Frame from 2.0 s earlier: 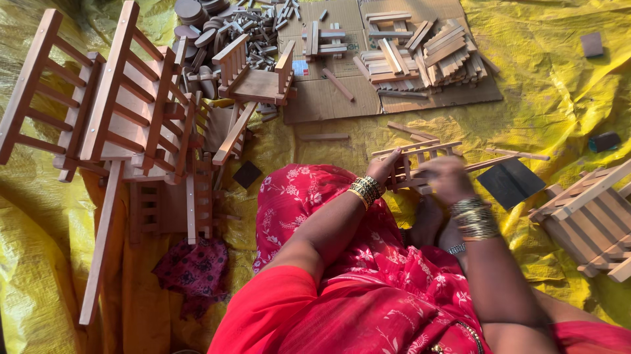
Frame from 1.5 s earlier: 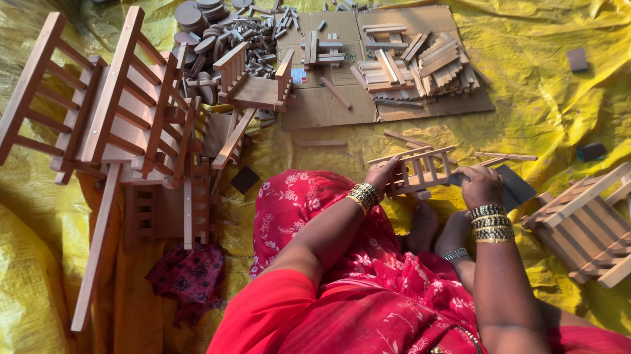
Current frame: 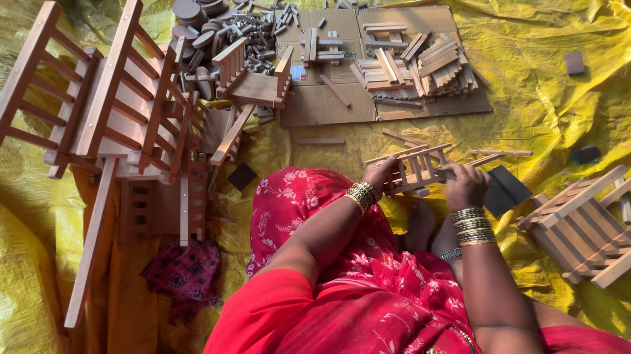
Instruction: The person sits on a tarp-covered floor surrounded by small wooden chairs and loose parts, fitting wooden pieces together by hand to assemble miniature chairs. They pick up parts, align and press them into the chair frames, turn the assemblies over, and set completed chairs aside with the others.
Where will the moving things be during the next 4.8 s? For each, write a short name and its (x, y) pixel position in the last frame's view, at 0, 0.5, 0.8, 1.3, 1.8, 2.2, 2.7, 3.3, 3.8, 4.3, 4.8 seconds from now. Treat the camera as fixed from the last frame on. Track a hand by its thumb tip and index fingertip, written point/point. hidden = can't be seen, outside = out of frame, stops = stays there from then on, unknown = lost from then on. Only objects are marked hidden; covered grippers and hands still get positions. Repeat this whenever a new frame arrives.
small wooden toy cart with slatted sides and pole: (415, 170) (413, 173) (411, 173) (409, 180) (401, 182) (404, 175) (417, 166) (412, 160) (418, 182) (422, 187) (427, 191)
small grey sandpaper piece: (446, 174) (429, 180) (442, 173) (449, 185) (429, 182) (438, 177) (479, 174) (435, 189) (455, 173) (461, 176) (488, 173)
left hand: (395, 153)/(402, 161) (398, 154)/(405, 163) (391, 154)/(402, 163) (387, 162)/(396, 171) (385, 163)/(393, 172) (383, 154)/(395, 166) (391, 147)/(403, 158) (426, 181)/(427, 172) (434, 212)/(436, 183) (389, 160)/(397, 139) (409, 177)/(416, 163)
right hand: (447, 170)/(442, 164) (441, 179)/(430, 166) (442, 172)/(436, 164) (460, 179)/(449, 172) (436, 178)/(429, 171) (443, 173)/(448, 165) (482, 166)/(491, 155) (435, 158)/(443, 164) (435, 176)/(451, 161) (442, 179)/(456, 168) (454, 184)/(455, 173)

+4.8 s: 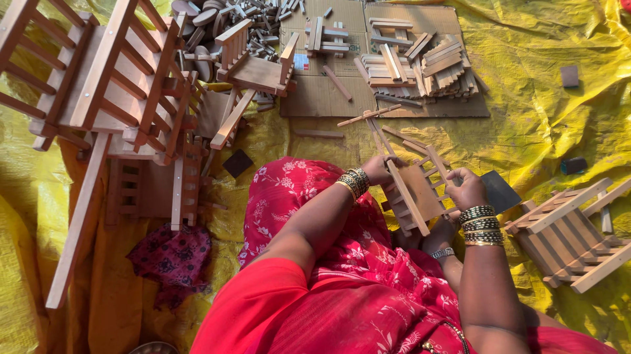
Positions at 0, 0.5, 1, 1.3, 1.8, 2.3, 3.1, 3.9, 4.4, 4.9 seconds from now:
small wooden toy cart with slatted sides and pole: (418, 192) (413, 183) (404, 179) (398, 177) (399, 184) (404, 185) stops
small grey sandpaper piece: (479, 177) (506, 176) (478, 170) (460, 171) (439, 177) (449, 183) (427, 173) (450, 181) (432, 177) (425, 175)
left hand: (402, 176)/(410, 163) (402, 161)/(401, 157) (392, 161)/(389, 155) (388, 159)/(377, 143) (399, 173)/(401, 158) (397, 174)/(403, 165) (420, 165)/(422, 153) outside outside outside
right hand: (446, 186)/(447, 175) (509, 175)/(520, 169) (477, 166)/(482, 159) (460, 165)/(459, 168) (434, 176)/(443, 166) (446, 175)/(458, 169) (427, 165)/(436, 159) (444, 173)/(445, 170) (434, 177)/(435, 172) (425, 176)/(426, 170)

